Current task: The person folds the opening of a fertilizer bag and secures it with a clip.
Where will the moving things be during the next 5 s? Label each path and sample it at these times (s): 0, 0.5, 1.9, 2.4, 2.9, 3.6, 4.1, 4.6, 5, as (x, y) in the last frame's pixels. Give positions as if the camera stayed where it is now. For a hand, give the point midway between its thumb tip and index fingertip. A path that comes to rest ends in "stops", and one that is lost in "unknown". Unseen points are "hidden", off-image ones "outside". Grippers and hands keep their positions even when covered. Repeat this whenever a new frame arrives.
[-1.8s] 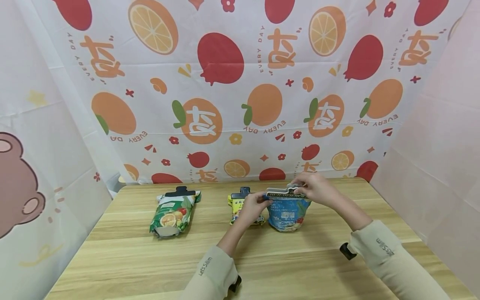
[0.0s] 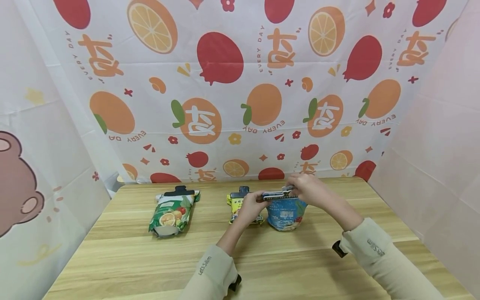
blue fertilizer bag: (286, 213) (286, 213) (288, 212) (298, 211) (306, 209) (313, 208) (312, 208) (311, 207) (308, 204)
white piano-key pattern clip: (283, 193) (283, 194) (292, 192) (302, 191) (312, 190) (319, 190) (318, 189) (316, 186) (311, 181)
left hand: (260, 199) (260, 200) (263, 210) (272, 211) (283, 211) (290, 212) (289, 212) stops
right hand: (276, 192) (276, 186) (287, 215) (296, 213) (305, 212) (311, 211) stops

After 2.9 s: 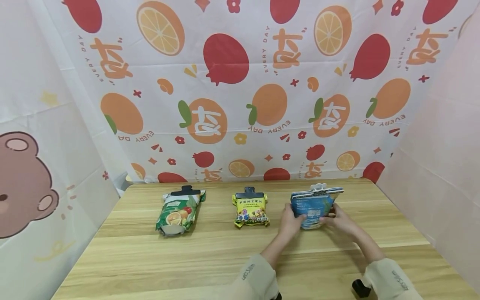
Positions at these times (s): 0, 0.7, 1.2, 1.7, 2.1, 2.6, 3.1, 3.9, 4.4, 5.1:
blue fertilizer bag: (312, 210) (319, 209) (318, 208) (317, 207) (314, 205) (312, 202) (311, 199) (308, 201) stops
white piano-key pattern clip: (318, 191) (325, 191) (324, 189) (322, 186) (317, 182) (312, 178) (310, 176) (305, 179) (304, 184) (303, 186)
right hand: (311, 213) (317, 211) (317, 210) (316, 210) (316, 209) (316, 208) (315, 207) (308, 206) (307, 205) (310, 201)

